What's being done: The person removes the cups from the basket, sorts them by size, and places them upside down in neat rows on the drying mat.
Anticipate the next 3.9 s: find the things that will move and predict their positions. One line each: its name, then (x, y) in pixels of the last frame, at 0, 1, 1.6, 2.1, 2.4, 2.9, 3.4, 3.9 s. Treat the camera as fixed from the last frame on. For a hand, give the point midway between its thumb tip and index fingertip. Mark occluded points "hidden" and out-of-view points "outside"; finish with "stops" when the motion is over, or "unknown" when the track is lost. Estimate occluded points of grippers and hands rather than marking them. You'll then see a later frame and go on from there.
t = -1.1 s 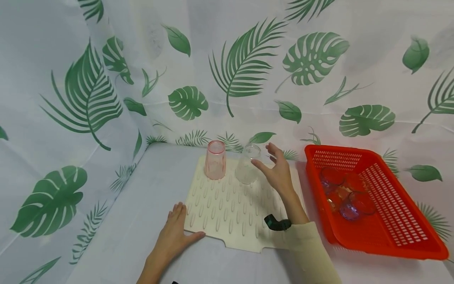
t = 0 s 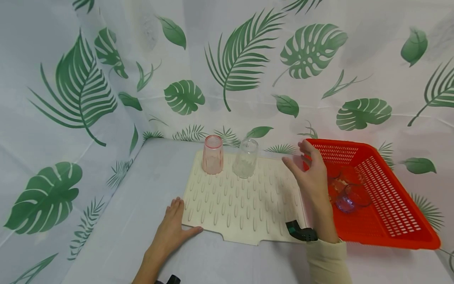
right hand: (300, 151) (345, 167) (375, 178) (378, 186) (373, 190) (360, 193) (364, 199) (360, 201)

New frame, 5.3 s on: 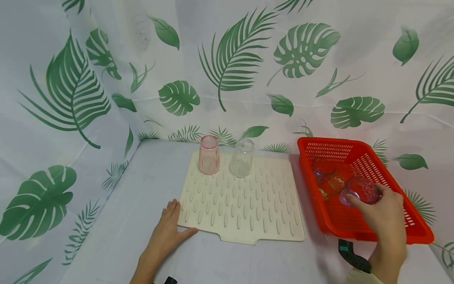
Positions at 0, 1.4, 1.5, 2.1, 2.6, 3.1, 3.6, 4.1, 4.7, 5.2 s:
blue translucent plastic cup: (359, 192) (314, 182) (310, 183) (280, 187) (259, 195) (252, 203) (246, 210) (244, 210) (238, 205) (235, 201)
right hand: (368, 189) (323, 181) (317, 181) (289, 186) (267, 195) (259, 203) (253, 209) (252, 209) (240, 211) (248, 207)

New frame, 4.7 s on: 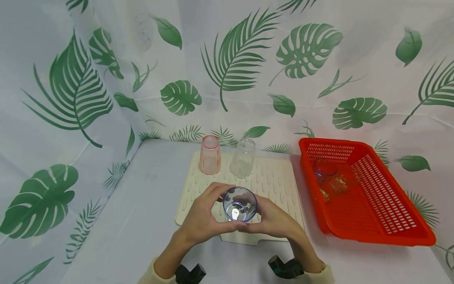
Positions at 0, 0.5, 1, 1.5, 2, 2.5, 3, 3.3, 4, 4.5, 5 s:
blue translucent plastic cup: (240, 205) (237, 201) (249, 199) (250, 200) (241, 194) (224, 185) (211, 184) (209, 183) (208, 179) stops
left hand: (247, 204) (242, 201) (243, 204) (241, 205) (217, 206) (202, 208) (199, 211) stops
right hand: (242, 211) (250, 207) (268, 195) (266, 194) (254, 189) (234, 182) (221, 177) (218, 175) (215, 173) (215, 172) (218, 170)

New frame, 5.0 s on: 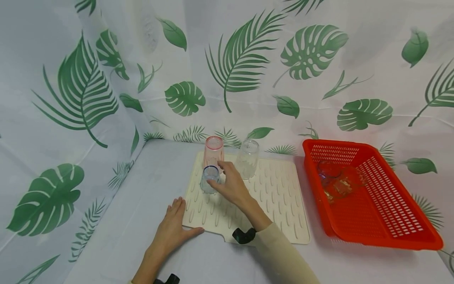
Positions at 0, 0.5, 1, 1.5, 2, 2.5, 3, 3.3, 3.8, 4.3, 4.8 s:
right hand: (221, 171) (234, 163) (259, 155) (287, 151) (326, 149) (342, 152) (341, 157) (338, 161) (335, 165) (334, 168) (337, 163)

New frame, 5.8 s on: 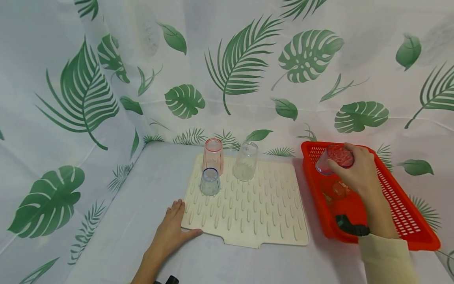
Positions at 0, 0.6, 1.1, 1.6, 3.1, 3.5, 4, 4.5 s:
blue translucent plastic cup: (334, 160) (316, 172) (298, 183) (285, 193) (254, 215) (248, 219) (246, 221) (244, 219)
right hand: (343, 152) (322, 168) (303, 180) (291, 190) (258, 214) (254, 218) stops

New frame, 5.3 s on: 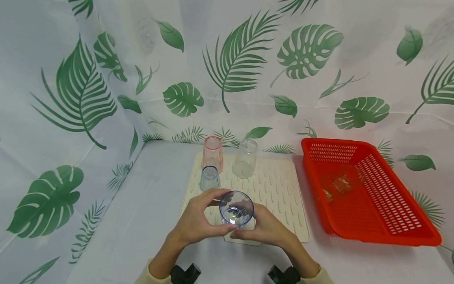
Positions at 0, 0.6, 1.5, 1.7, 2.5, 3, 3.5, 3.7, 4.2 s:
blue translucent plastic cup: (236, 209) (231, 204) (247, 207) (247, 206) (257, 193) (255, 183) (252, 181) (250, 181) (247, 183)
left hand: (241, 208) (234, 203) (243, 215) (244, 215) (216, 204) (207, 207) (202, 209) (201, 210) (199, 212)
right hand: (237, 219) (243, 213) (265, 200) (266, 200) (274, 191) (270, 181) (265, 176) (263, 176) (259, 176)

